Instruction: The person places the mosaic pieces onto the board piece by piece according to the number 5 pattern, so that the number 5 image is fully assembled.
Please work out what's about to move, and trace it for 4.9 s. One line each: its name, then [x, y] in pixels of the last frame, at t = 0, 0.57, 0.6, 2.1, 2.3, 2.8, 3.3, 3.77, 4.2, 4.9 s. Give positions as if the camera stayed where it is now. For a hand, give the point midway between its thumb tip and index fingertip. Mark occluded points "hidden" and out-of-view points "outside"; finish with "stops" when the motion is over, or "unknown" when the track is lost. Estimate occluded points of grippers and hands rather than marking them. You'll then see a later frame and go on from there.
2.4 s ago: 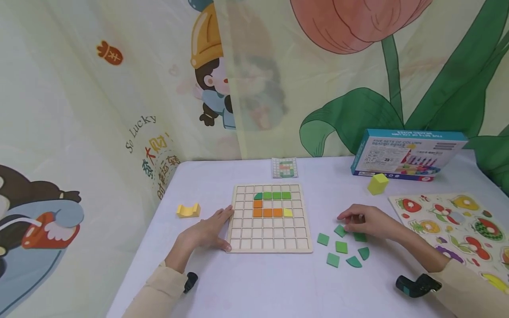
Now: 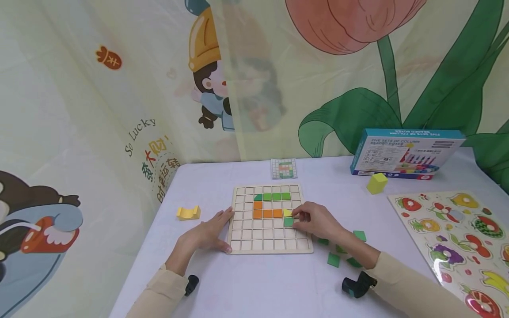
green square tile: [360, 236] [360, 236] [360, 236] [327, 225] [306, 225] [290, 231] stops
right hand: [292, 222] [328, 218] [331, 219] [324, 227] [304, 227] [288, 233] [289, 235] [308, 227] [331, 236] [322, 241]

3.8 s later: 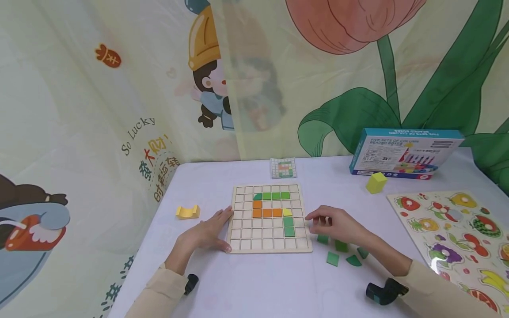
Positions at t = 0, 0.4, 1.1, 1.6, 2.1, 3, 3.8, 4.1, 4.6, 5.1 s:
green square tile: [323, 238] [323, 238] [323, 238] [296, 234] [264, 239] [268, 243] stops
lime green square tile: [341, 246] [341, 246] [341, 246] [341, 246] [341, 246] [341, 246] [341, 246] [341, 246] [339, 244] [290, 234]
right hand: [308, 226] [330, 235] [321, 240] [295, 237] [264, 243] [268, 246] [335, 239] [343, 246] [338, 246] [291, 237]

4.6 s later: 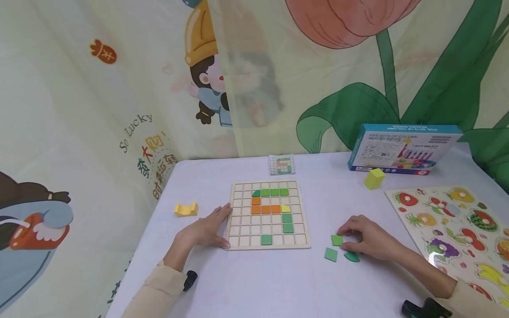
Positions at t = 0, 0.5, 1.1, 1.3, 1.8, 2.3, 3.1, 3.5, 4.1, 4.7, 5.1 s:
lime green square tile: [337, 240] [289, 231] [255, 229] stops
dark green quarter-circle tile: [362, 247] [362, 247] [362, 247] [362, 247] [362, 247] [362, 247] [362, 245] [354, 236] [299, 227] [275, 232] [265, 235]
right hand: [337, 242] [290, 233] [256, 233] [256, 232] [262, 230] [325, 222] [356, 249] [350, 239] [296, 230] [269, 237] [259, 240]

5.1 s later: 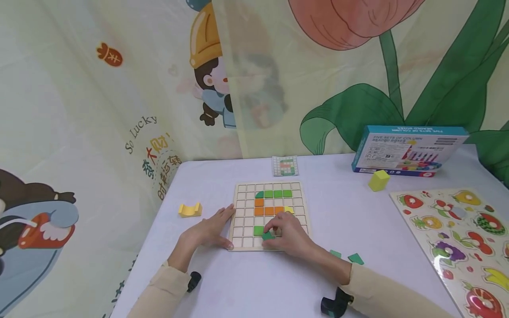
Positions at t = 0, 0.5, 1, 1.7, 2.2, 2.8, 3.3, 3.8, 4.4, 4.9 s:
dark green quarter-circle tile: [268, 236] [260, 239] stops
green square tile: [336, 254] [336, 254] [336, 254] [336, 254] [336, 254] [336, 254] [325, 243] [287, 236] [281, 240] [281, 241]
right hand: [262, 241] [255, 244] [261, 243] [257, 246] [297, 229] [334, 258] [324, 246] [287, 239] stops

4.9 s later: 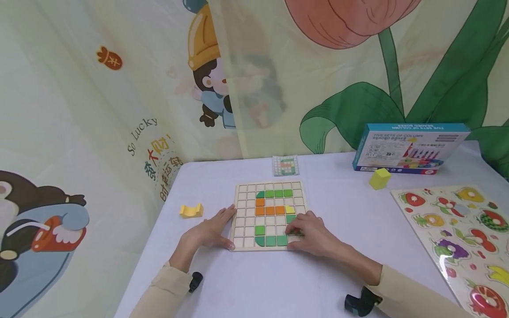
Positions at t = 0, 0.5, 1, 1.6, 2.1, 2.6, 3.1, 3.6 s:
dark green quarter-circle tile: [356, 257] [356, 257] [356, 256] [350, 254] [348, 253] [302, 238] [292, 239] [292, 239]
right hand: [286, 243] [333, 234] [357, 258] [348, 253] [343, 255] [301, 242] [291, 243] [291, 243]

